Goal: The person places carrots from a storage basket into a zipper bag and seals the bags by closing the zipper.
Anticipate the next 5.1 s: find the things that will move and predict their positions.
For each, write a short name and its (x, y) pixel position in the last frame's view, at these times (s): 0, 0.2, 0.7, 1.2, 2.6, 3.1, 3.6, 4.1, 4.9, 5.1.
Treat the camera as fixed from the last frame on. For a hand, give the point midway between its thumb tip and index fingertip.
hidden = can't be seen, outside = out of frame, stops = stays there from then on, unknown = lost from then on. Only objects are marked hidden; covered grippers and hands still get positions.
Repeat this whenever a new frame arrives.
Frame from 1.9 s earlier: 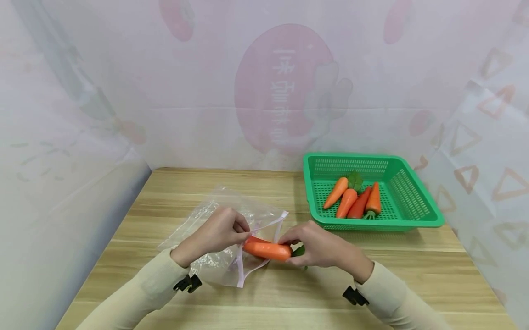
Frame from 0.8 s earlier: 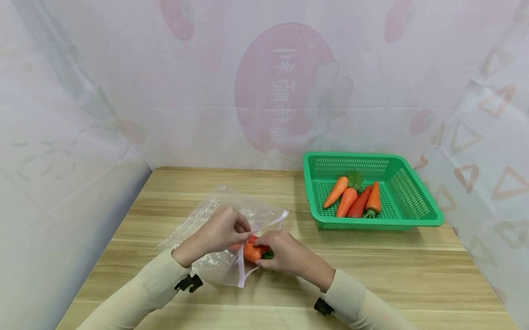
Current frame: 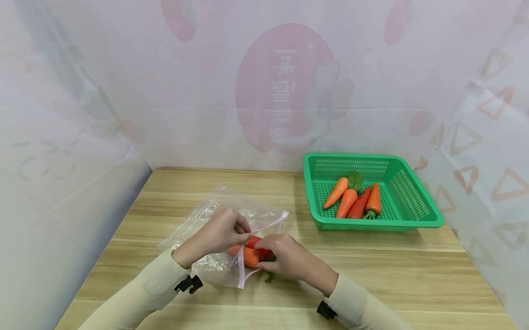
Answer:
right hand: (248, 257) (255, 253) (278, 239) (312, 234) (370, 206) (372, 208) (371, 210) (366, 208) stops

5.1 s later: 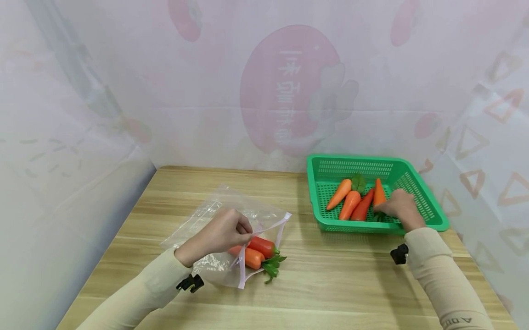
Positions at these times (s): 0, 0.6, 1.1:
long orange carrot with green stalks: (379, 195) (380, 187) (372, 182)
right hand: (372, 208) (377, 206) (374, 196)

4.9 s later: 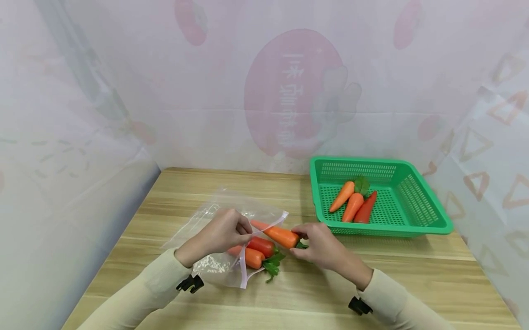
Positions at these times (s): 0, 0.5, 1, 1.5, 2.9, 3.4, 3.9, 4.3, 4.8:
long orange carrot with green stalks: (276, 234) (269, 231) (261, 228) stops
right hand: (283, 241) (274, 236) (267, 234) (263, 233) (283, 229) (312, 225) (343, 228) (357, 218) (360, 212)

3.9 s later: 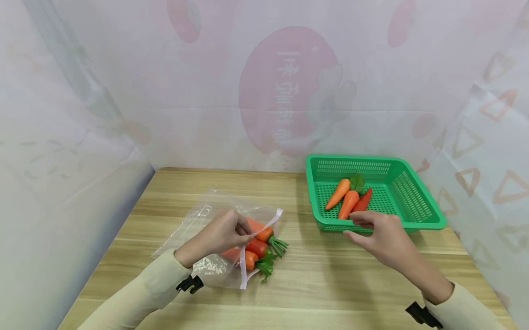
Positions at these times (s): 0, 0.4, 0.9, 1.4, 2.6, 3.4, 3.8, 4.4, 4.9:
long red carrot: (360, 204) (360, 204) (360, 204) (360, 204) (361, 203) (363, 204) (368, 203) (373, 195) (377, 192)
right hand: (339, 226) (353, 216) (355, 210) (358, 216) (344, 215) (361, 213) (366, 213) (372, 198) (378, 194)

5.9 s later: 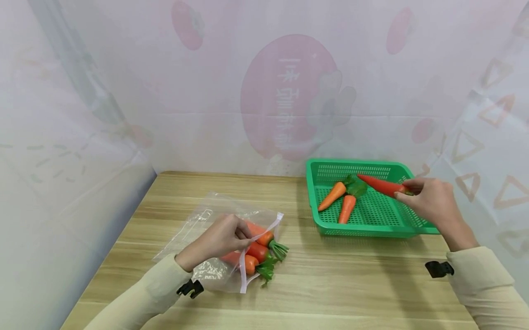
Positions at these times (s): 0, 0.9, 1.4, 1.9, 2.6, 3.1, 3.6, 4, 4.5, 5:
long red carrot: (384, 186) (352, 193) (338, 196) (325, 204) (313, 225) (306, 240) (297, 245) (284, 246) (266, 244) (255, 242)
right hand: (390, 190) (367, 197) (354, 200) (343, 204) (332, 224) (325, 237) (315, 242) (301, 244) (282, 241) (268, 240)

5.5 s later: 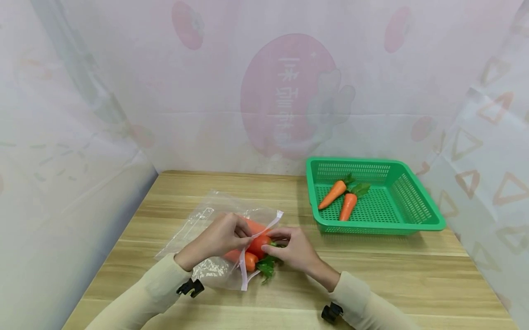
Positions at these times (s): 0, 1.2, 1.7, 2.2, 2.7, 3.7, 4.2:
right hand: (256, 241) (276, 235) (310, 218) (332, 209) (338, 215) (335, 217) unknown

